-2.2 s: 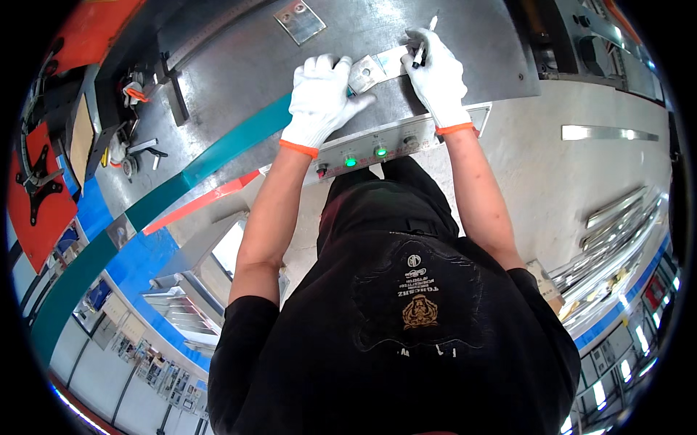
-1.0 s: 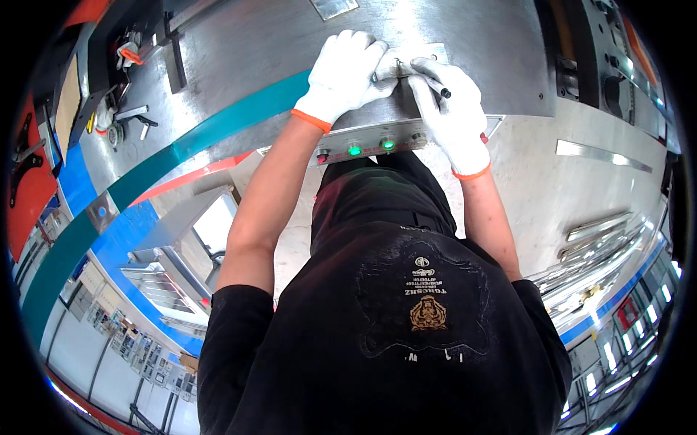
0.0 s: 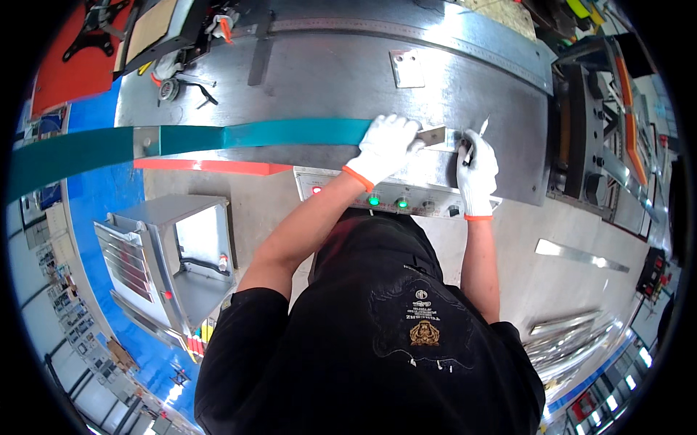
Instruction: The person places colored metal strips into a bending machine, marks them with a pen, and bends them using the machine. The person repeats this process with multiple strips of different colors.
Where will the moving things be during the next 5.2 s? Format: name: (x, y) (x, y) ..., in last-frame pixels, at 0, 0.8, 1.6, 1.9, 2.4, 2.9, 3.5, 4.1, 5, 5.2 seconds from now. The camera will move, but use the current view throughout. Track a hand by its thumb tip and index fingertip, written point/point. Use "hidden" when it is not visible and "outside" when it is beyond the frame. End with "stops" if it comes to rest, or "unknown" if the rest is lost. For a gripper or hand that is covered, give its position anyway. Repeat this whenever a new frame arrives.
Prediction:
teal bent metal strip: (196, 138) (200, 127) (182, 131) (176, 134) (187, 138) (233, 106) (357, 38) (393, 17) (312, 39) (314, 39)
marker pen: (475, 142) (479, 142) (443, 77) (429, 57) hidden hidden hidden hidden hidden hidden
small metal template plate: (431, 136) (213, 92) (213, 92) (213, 92) (213, 92) hidden hidden hidden hidden hidden
square metal plate with holes: (407, 70) (407, 70) (413, 63) (402, 61) (270, 73) hidden hidden hidden hidden hidden
left hand: (422, 145)/(415, 128) (243, 128)/(239, 130) (150, 108)/(152, 100) (152, 118)/(155, 106) (154, 120)/(161, 106) (184, 71)/(196, 62) outside outside outside outside
right hand: (465, 144)/(468, 133) (467, 143)/(472, 132) (405, 68)/(421, 55) (390, 73)/(426, 55) (281, 65)/(296, 44) (477, 193)/(488, 187) (570, 295)/(568, 289) (600, 166)/(596, 163) (587, 144)/(577, 137) (588, 147)/(577, 141)

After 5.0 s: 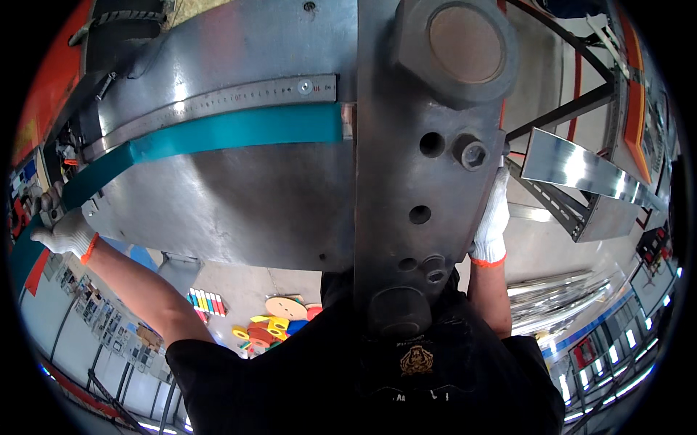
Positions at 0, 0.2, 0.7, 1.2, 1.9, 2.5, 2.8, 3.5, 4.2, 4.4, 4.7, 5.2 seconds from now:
teal bent metal strip: (96, 176) (98, 172) (97, 171) (98, 162) (98, 165) (97, 171) (99, 175) (99, 152) (100, 178) stops
left hand: (37, 239)/(42, 199) (35, 242)/(40, 200) (32, 230)/(40, 201) (26, 218)/(40, 186) (31, 226)/(41, 188) (33, 233)/(41, 202) (35, 232)/(43, 208) (39, 190)/(48, 156) (50, 187)/(58, 165) stops
right hand: (491, 161)/(478, 140) (499, 163)/(480, 144) (510, 163)/(492, 142) (499, 166)/(498, 147) (508, 162)/(494, 141) (509, 157)/(490, 138) (507, 152)/(486, 133) (505, 142)/(500, 116) (501, 122)/(478, 115) (501, 113)/(473, 105) (495, 112)/(464, 102) (494, 108)/(461, 98)

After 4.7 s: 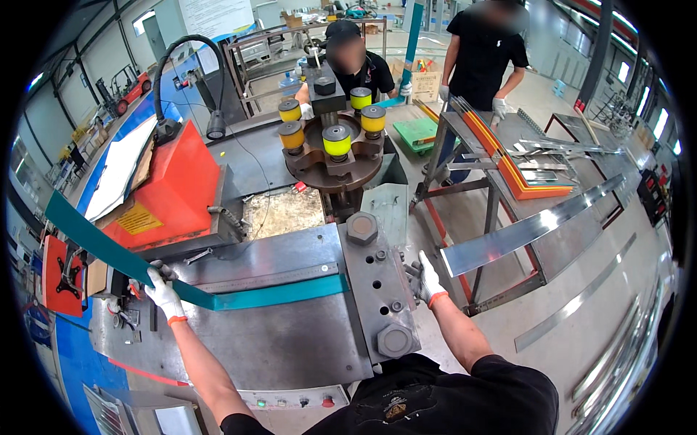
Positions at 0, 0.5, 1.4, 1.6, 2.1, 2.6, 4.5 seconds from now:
teal bent metal strip: (191, 294) (191, 293) (191, 292) (189, 303) outside (378, 398) (591, 223)
shiny metal strip offcut: hidden hidden hidden (423, 273) (485, 330) (531, 322) hidden
right hand: (422, 251)/(413, 263) (420, 249)/(407, 259) (402, 259)/(401, 252) (422, 272)/(426, 262) (492, 327)/(495, 319) (541, 321)/(541, 311) outside

